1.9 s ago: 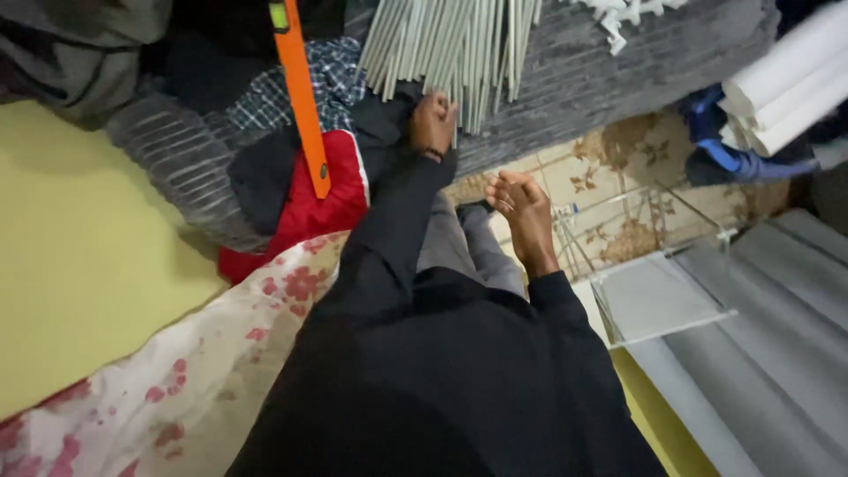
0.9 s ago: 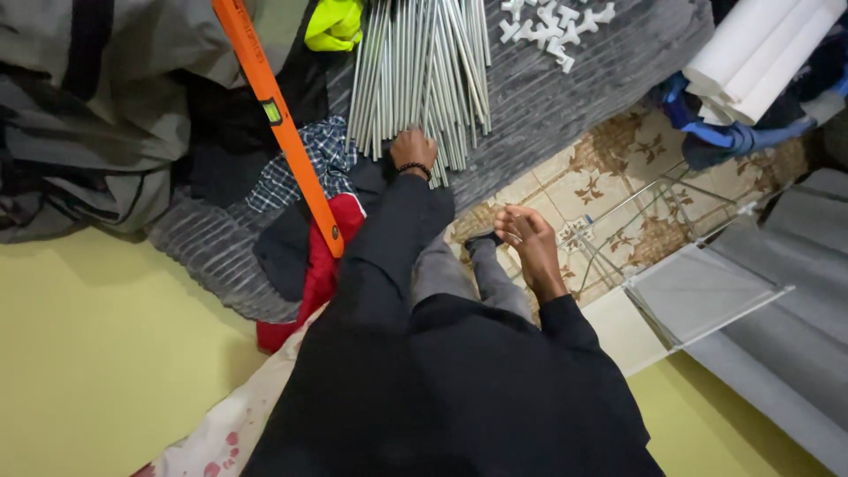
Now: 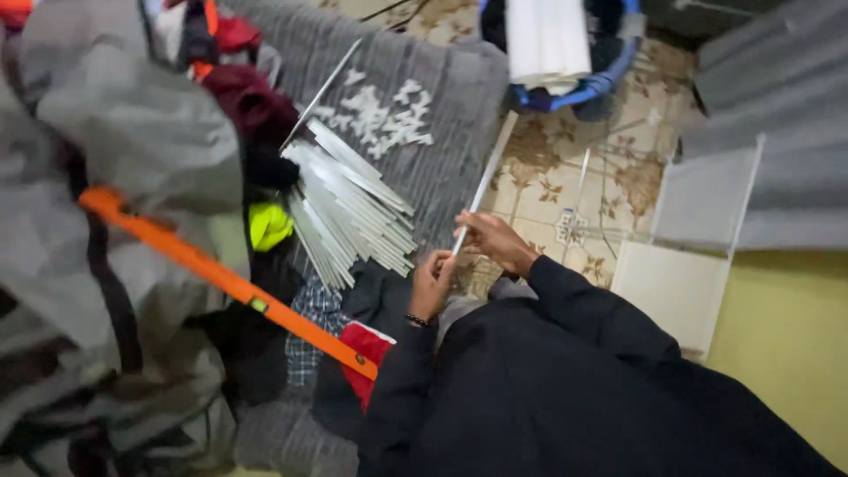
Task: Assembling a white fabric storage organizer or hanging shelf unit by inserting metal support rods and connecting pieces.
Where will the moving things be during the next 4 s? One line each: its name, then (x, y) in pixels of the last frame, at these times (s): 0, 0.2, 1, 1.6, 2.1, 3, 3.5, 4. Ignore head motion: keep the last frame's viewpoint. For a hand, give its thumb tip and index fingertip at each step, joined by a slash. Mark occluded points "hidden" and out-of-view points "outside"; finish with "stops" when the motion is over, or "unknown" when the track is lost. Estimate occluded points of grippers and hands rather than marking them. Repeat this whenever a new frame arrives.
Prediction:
silver metal rod: (485, 182) (554, 206) (683, 242) (708, 234) (678, 192) (642, 182) (677, 180) (658, 192)
white fabric shelf panel: (706, 199) (706, 199) (706, 199) (706, 199) (706, 199) (699, 220) (716, 195) (706, 206)
left hand: (453, 258)/(456, 259) (495, 250)/(496, 249) (623, 220)/(619, 228) (671, 238)/(663, 235) (659, 205)/(655, 213) (642, 208)/(639, 215) (672, 202)/(667, 205) (660, 204)/(659, 210)
right hand: (469, 215)/(458, 222) (532, 206)/(512, 212) (713, 253)/(702, 248) (728, 234)/(712, 233) (696, 220)/(700, 233) (675, 225)/(666, 232) (694, 216)/(686, 215) (691, 234)/(686, 229)

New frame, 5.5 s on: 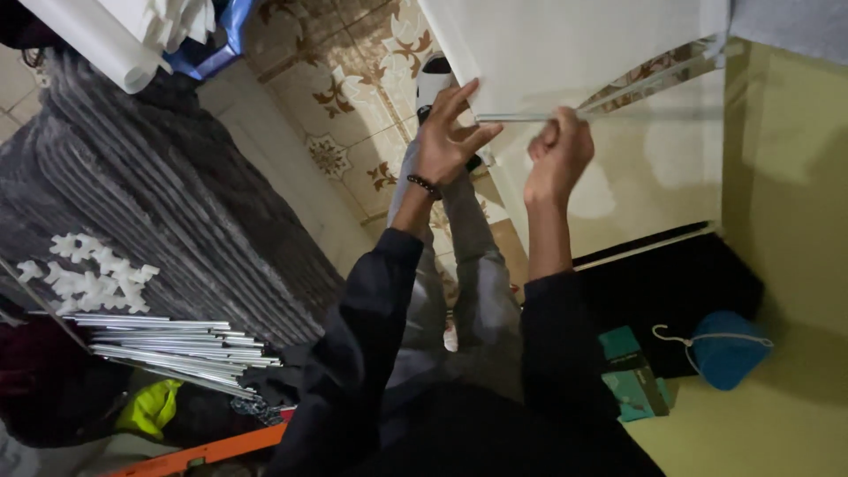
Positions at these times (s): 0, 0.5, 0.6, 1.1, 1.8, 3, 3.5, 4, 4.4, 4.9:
silver metal rod: (583, 117) (607, 187) (604, 184) (596, 176) (599, 182) (555, 174) (527, 163) (491, 126) (478, 92) (481, 84)
white fabric shelf panel: (570, 46) (539, 82) (533, 84) (529, 86) (533, 87) (515, 89) (535, 96) (533, 100) (572, 64) (582, 36)
left hand: (498, 126)/(476, 77) (486, 112)/(467, 76) (486, 112)/(467, 77) (490, 112)/(470, 77) (493, 111)/(472, 72) (505, 113)/(494, 99) (520, 124)/(512, 119) (523, 154)/(513, 149) (512, 146)/(500, 147) (452, 38)/(447, 32)
right hand: (559, 108)/(557, 119) (598, 175)/(586, 182) (593, 172)/(582, 179) (585, 165)/(575, 170) (583, 165)/(572, 166) (577, 186)/(568, 178) (550, 223)/(566, 221) (545, 163)/(510, 161) (521, 158)/(501, 167) (527, 156)/(521, 173)

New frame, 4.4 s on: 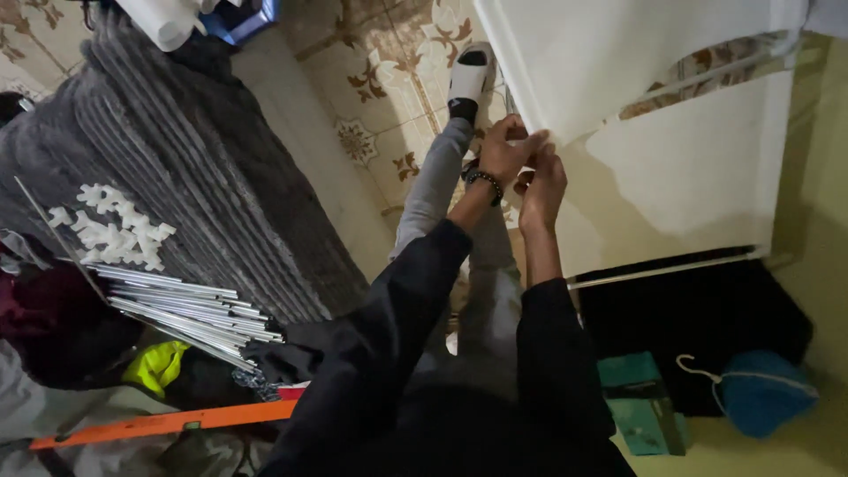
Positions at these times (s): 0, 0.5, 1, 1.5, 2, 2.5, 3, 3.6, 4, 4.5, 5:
silver metal rod: (514, 69) (518, 60) (491, 47) (480, 21) (477, 24) hidden hidden hidden hidden hidden hidden
white fabric shelf panel: (623, 50) (633, 14) outside outside outside outside outside outside outside (629, 29) (625, 54)
left hand: (545, 132)/(532, 133) (492, 7)/(487, 1) outside outside outside outside outside outside outside (472, 101)/(487, 92) (521, 142)/(520, 132)
right hand: (554, 145)/(530, 154) (560, 144)/(552, 163) (547, 133)/(535, 144) (528, 126)/(517, 139) (527, 125)/(512, 139) (532, 150)/(517, 155) (531, 142)/(524, 147) (520, 145)/(511, 157) (521, 143)/(512, 157) (528, 134)/(500, 166) (523, 135)/(532, 118)

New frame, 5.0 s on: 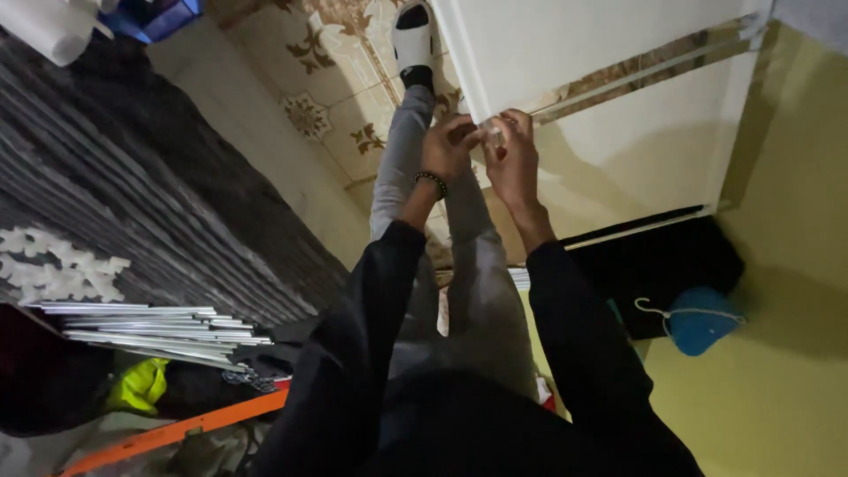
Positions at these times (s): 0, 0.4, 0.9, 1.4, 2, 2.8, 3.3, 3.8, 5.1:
white fabric shelf panel: (583, 40) (563, 61) (554, 65) (549, 64) (582, 44) hidden hidden (570, 6) (560, 19)
left hand: (483, 135)/(481, 123) (477, 129)/(472, 122) (475, 127)/(473, 122) (474, 126)/(473, 120) (471, 118)/(469, 114) unknown
right hand: (486, 136)/(494, 118) (485, 142)/(490, 129) (482, 152)/(495, 138) (486, 152)/(492, 136) (490, 151)/(497, 132) (500, 139)/(478, 146) (487, 130)/(468, 148) (493, 135)/(472, 147) (507, 159)/(504, 154)

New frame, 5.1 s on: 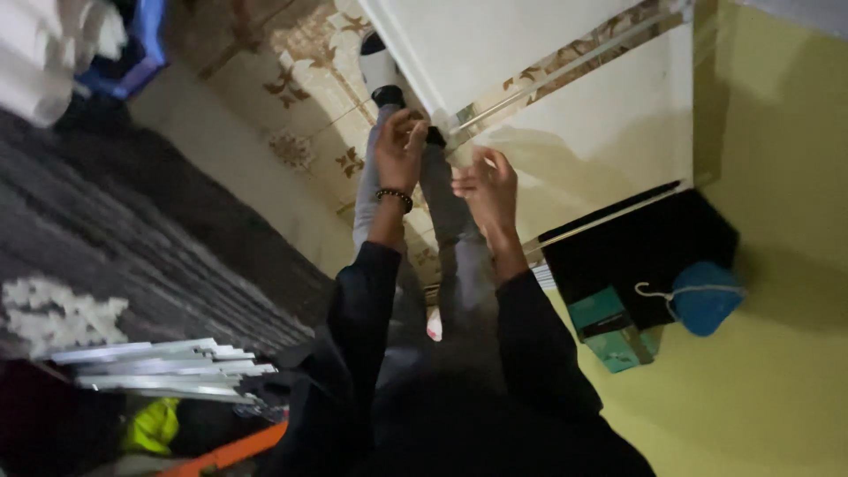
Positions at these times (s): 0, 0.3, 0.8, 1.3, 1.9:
left hand: (422, 126)/(412, 116) (405, 175)/(409, 167) (356, 254)/(365, 240) (278, 342)/(281, 328) (204, 393)/(208, 376)
right hand: (472, 155)/(470, 152) (488, 189)/(482, 185) (397, 237)/(397, 223) (293, 329)/(300, 317) (200, 368)/(200, 355)

